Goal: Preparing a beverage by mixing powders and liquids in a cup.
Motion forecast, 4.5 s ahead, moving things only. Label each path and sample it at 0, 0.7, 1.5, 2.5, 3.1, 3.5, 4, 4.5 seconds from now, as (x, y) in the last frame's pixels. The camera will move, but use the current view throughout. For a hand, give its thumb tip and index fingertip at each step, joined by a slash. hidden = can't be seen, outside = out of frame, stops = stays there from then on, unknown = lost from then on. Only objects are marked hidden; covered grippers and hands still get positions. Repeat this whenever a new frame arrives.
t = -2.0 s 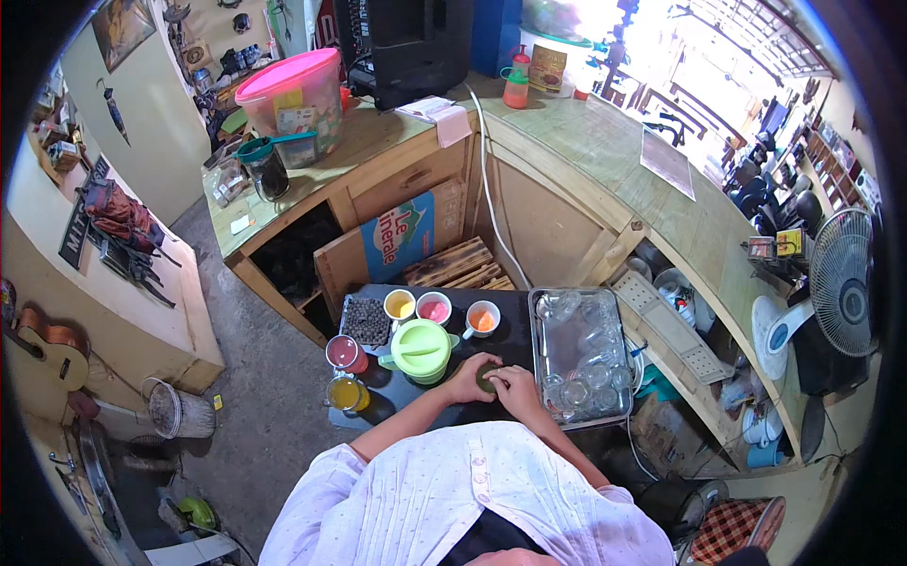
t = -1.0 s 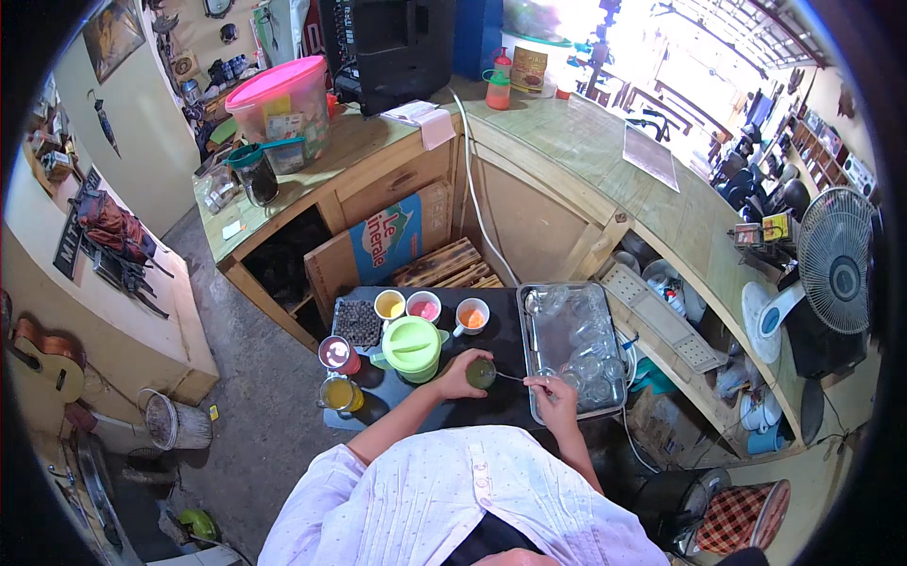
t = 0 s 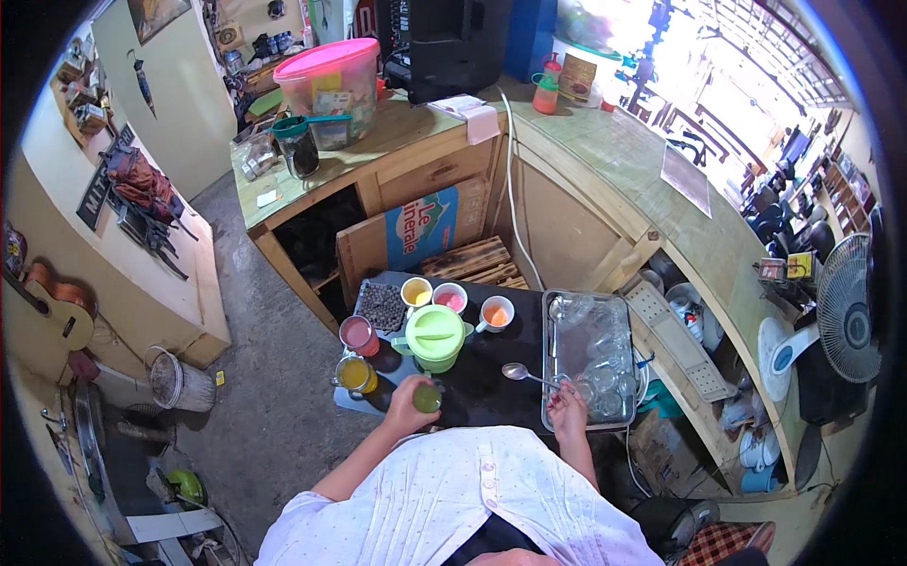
glass mug of green drink: (427, 398) (402, 368) stops
metal spoon: (531, 376) (532, 374) (557, 367) hidden hidden hidden hidden (613, 426)
clear glass mug with red label: (608, 382) (608, 382) (608, 382) (608, 382) (608, 382) (608, 382) (617, 378) (594, 367)
left hand: (439, 413)/(431, 387) (416, 376)/(394, 354) (445, 361)/(439, 331) (472, 390)/(480, 383) (466, 395)/(475, 389) (465, 395)/(470, 390) (464, 395)/(468, 391) (502, 389)/(507, 361)
right hand: (565, 386)/(564, 381) (565, 383)/(563, 378) (592, 382)/(590, 378) (600, 376)/(619, 384) (582, 377)/(615, 377) (584, 378)/(618, 373) (605, 381)/(637, 373) (624, 376)/(630, 366)

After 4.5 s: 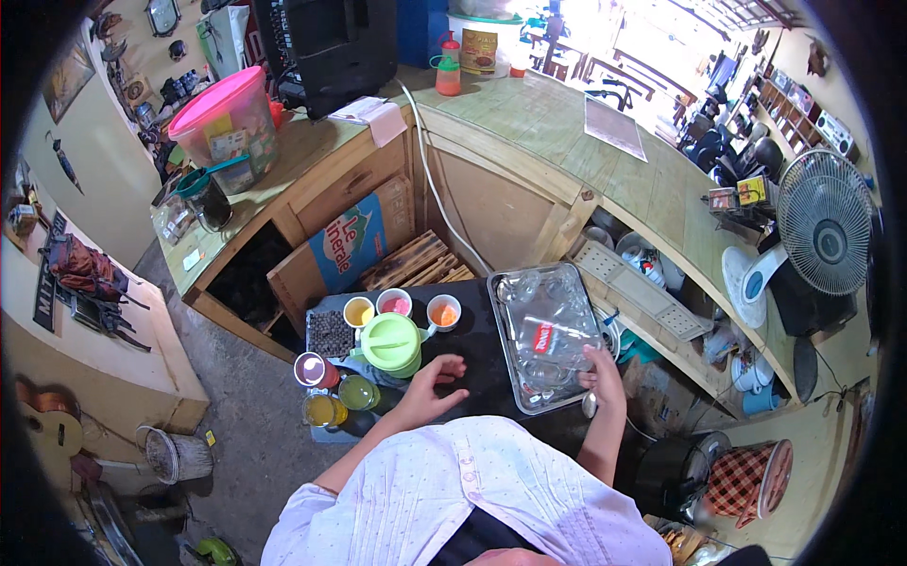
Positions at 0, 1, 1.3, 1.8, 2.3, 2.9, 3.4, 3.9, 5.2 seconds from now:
metal spoon: (590, 398) (543, 414) (539, 410) (509, 352) (497, 349) (506, 358) (525, 345) (499, 348) (480, 394)
clear glass mug with red label: (556, 344) (454, 378) stops
white cup of pink powder: (394, 304) (394, 304) (394, 304) (394, 304) (394, 304) (393, 306) (368, 262) (432, 345) (467, 389)
left hand: (464, 391)/(462, 363) (459, 397)/(458, 360) (461, 396)/(462, 354) (377, 375)/(369, 353) (372, 327)/(366, 290) (394, 328)/(395, 290) (381, 282)/(357, 240) (452, 369)/(423, 315) (484, 406)/(454, 356)
right hand: (587, 347)/(592, 333) (509, 376)/(508, 371) (515, 364)/(506, 367) (535, 328)/(517, 336) (538, 329)/(523, 342) (547, 342)/(532, 354) (569, 330)/(554, 343) (555, 339)/(535, 355) (475, 416)/(487, 411)

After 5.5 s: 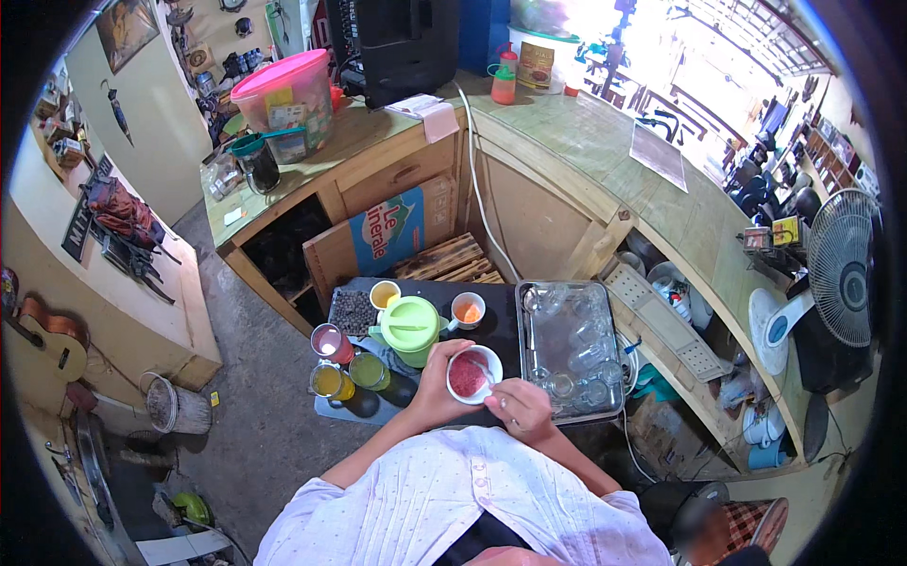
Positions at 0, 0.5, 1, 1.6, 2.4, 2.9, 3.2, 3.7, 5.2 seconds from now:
white cup of pink powder: (473, 374) (471, 374) (468, 372) (465, 373) (427, 388) (422, 386) (432, 383) (454, 374) (454, 363)
left hand: (488, 398)/(466, 345) (487, 403)/(465, 345) (489, 401)/(461, 344) (485, 398)/(457, 346) (451, 411)/(416, 369) (448, 409)/(410, 368) (456, 407)/(420, 363) (476, 396)/(444, 348) (477, 389)/(444, 341)
right hand: (483, 400)/(495, 397) (500, 356)/(500, 364) (493, 393)/(499, 390) (491, 382)/(490, 389) (522, 358)/(513, 370) (486, 402)/(492, 394) (514, 379)/(509, 382) (482, 389)/(484, 390) (513, 357)/(501, 381)

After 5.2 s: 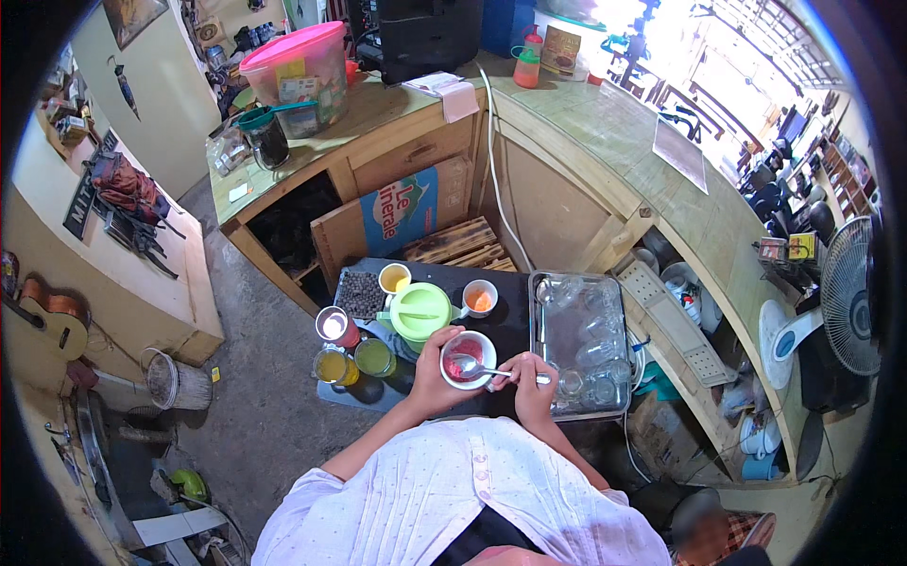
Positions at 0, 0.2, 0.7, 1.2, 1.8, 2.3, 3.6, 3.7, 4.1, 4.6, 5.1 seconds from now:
metal spoon: (490, 371) (503, 363) (496, 364) (497, 371) (522, 354) (526, 358) (537, 368) (535, 367) (526, 359) (506, 353) (506, 365)
white cup of pink powder: (468, 359) (455, 360) (424, 363) (426, 364) (419, 359) (419, 279) (446, 277) (441, 278) stops
left hand: (486, 383)/(456, 332) (478, 386)/(445, 336) (450, 383)/(409, 343) (449, 384)/(410, 343) (444, 384)/(401, 341) (443, 320)/(398, 268) (440, 306)/(454, 268) (436, 307)/(450, 269) (438, 259)/(433, 246) (398, 327)/(389, 327) (420, 308)/(405, 304)
right hand: (526, 353)/(512, 377) (539, 347)/(523, 370) (506, 374)/(507, 376) (495, 403)/(502, 395) (565, 357)/(544, 366) (575, 361)/(555, 369) (584, 379)/(563, 383) (583, 378)/(561, 383) (573, 366)/(553, 372) (552, 352)/(535, 362) (547, 362)/(531, 371)

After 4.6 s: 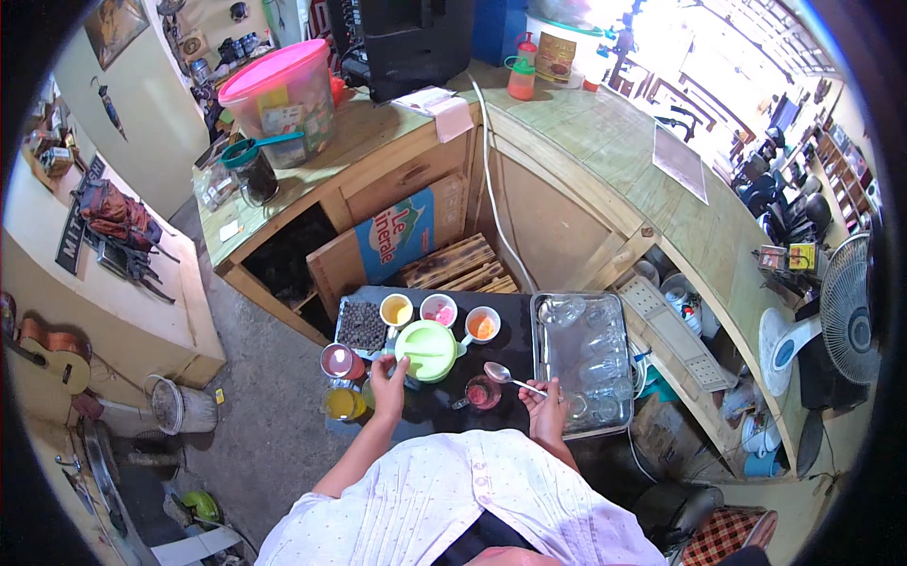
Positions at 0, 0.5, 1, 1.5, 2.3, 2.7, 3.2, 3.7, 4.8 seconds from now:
metal spoon: (512, 381) (512, 392) stops
green lidded plastic pitcher: (425, 351) (424, 350) (455, 370) (447, 365) (448, 360) stops
left hand: (402, 358)/(394, 358) (424, 340)/(408, 334) (454, 370)/(431, 342) (469, 390)/(447, 361) unknown
right hand: (557, 378)/(540, 389) (552, 388)/(536, 397) (527, 399)/(520, 399) (511, 406)/(508, 400) (528, 397)/(524, 394) stops

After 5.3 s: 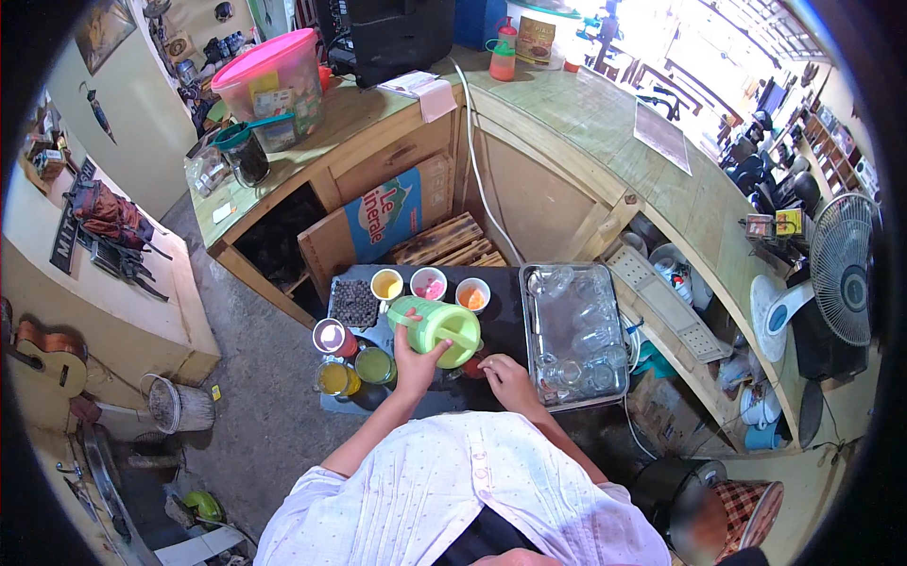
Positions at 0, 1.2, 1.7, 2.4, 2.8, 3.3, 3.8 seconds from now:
green lidded plastic pitcher: (438, 331) (413, 323) stops
left hand: (448, 343)/(421, 322) (404, 324)/(392, 326) (437, 372)/(419, 355) (472, 384)/(459, 383) stops

